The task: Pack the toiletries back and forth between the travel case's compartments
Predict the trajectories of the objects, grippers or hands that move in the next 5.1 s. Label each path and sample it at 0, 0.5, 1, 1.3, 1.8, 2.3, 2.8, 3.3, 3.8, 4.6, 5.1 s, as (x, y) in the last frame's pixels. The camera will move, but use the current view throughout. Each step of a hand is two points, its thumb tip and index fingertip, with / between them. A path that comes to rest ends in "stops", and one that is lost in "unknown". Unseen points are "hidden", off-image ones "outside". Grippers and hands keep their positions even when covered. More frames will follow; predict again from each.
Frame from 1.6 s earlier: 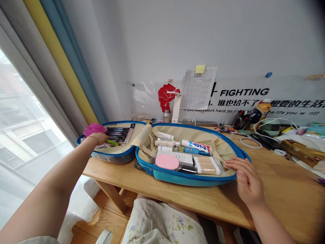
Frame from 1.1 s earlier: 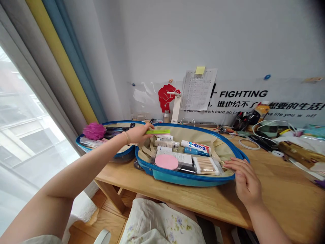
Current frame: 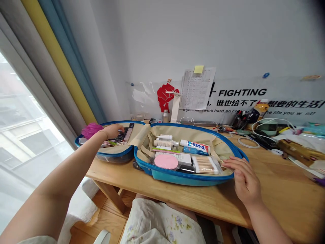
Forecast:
slim green grooming tool: (111, 144) (111, 143) (151, 125) (173, 152) stops
pink and green eyebrow razor: hidden hidden hidden hidden hidden (114, 144) (114, 144) (114, 140) (125, 119) (162, 150) (163, 151)
left hand: (126, 132)/(125, 129) (112, 144)/(110, 141) (146, 128)/(150, 125) (167, 151)/(173, 148) (165, 151)/(171, 147) (117, 140)/(115, 137) (112, 146)/(113, 141) (110, 142)/(113, 140) (123, 122)/(125, 121) (159, 147)/(166, 146) (160, 139)/(165, 137)

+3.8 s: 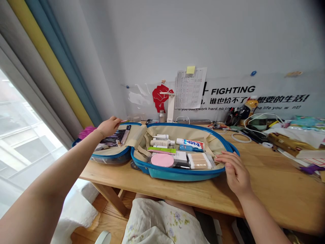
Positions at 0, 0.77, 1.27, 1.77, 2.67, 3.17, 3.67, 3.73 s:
pink and green eyebrow razor: (121, 121) (158, 149) stops
small cosmetic bottle: (118, 142) (118, 142) (118, 142) (118, 142) (135, 119) hidden hidden hidden
left hand: (119, 124)/(122, 123) (156, 147)/(163, 145) (157, 139)/(162, 137) (127, 141)/(119, 143) (141, 128)/(140, 127) (178, 146)/(177, 144) (182, 146)/(180, 142) (182, 146)/(180, 142)

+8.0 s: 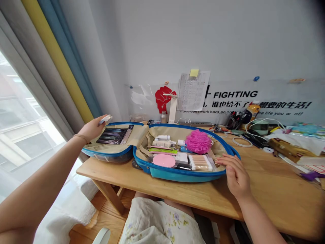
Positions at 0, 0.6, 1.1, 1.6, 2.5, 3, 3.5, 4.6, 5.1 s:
blue travel case: (155, 155) (155, 155) (155, 155) (155, 155) (155, 155) (155, 155) (155, 155) (153, 153) (162, 155)
pack of dark toothbrushes: (115, 136) (115, 136) (115, 136) (116, 135) (143, 135) (161, 135) (163, 148) (160, 148) (160, 148)
right hand: (227, 166)/(216, 163) (227, 166)/(215, 163) (228, 166)/(215, 163) (227, 166)/(216, 163) (227, 166)/(216, 163) (227, 166)/(215, 163) (227, 166)/(215, 163) (214, 168)/(208, 166) (227, 179)/(225, 178)

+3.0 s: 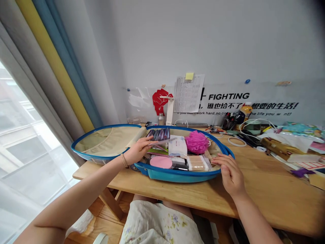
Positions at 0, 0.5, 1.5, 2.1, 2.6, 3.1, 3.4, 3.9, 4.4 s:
blue travel case: (152, 156) (152, 156) (151, 154) (160, 156) (196, 156) (201, 157) stops
pack of dark toothbrushes: (158, 137) (160, 149) (157, 149) (157, 149) (157, 149) (187, 141) (215, 133) (147, 141) (144, 144)
left hand: (150, 145)/(157, 142) (159, 151)/(160, 149) (117, 159)/(121, 155) (131, 159)/(134, 158) (176, 172)/(180, 164) (126, 161)/(131, 154) stops
right hand: (222, 165)/(211, 163) (222, 165)/(211, 162) (209, 167)/(204, 166) (222, 178)/(221, 177) (222, 152)/(225, 150) unknown

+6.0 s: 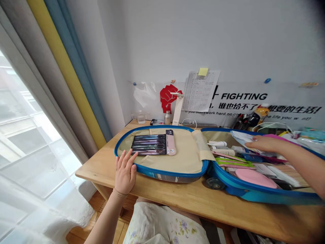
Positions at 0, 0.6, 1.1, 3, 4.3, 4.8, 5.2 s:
magenta bath pouf: (277, 144) (277, 144) (277, 144) (277, 144) (277, 144) (268, 151) (205, 144)
white wipes packet: (249, 142) (138, 150) (132, 154) (146, 154) stops
round pink sponge: (255, 178) (255, 178) (255, 178) (280, 160) (165, 165) (170, 161) (170, 161)
right hand: (243, 141)/(245, 137) (143, 160)/(138, 147) (134, 165)/(129, 157) (282, 143)/(276, 152) (163, 166)/(157, 165) (240, 138)/(242, 129) unknown

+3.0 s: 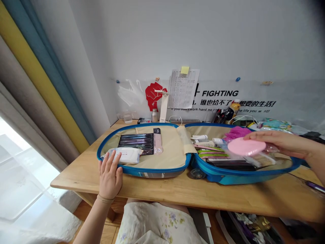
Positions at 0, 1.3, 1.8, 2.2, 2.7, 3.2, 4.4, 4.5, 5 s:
pink and green eyebrow razor: (210, 148) (210, 148) (210, 148) (210, 148) (210, 148) hidden hidden (207, 123) (139, 140)
magenta bath pouf: (240, 134) (240, 134) (239, 139) (190, 138) (110, 137) (116, 135) stops
round pink sponge: (246, 146) (147, 162) (151, 157) stops
right hand: (248, 132)/(244, 140) (148, 164)/(144, 163) (218, 130)/(219, 122) unknown

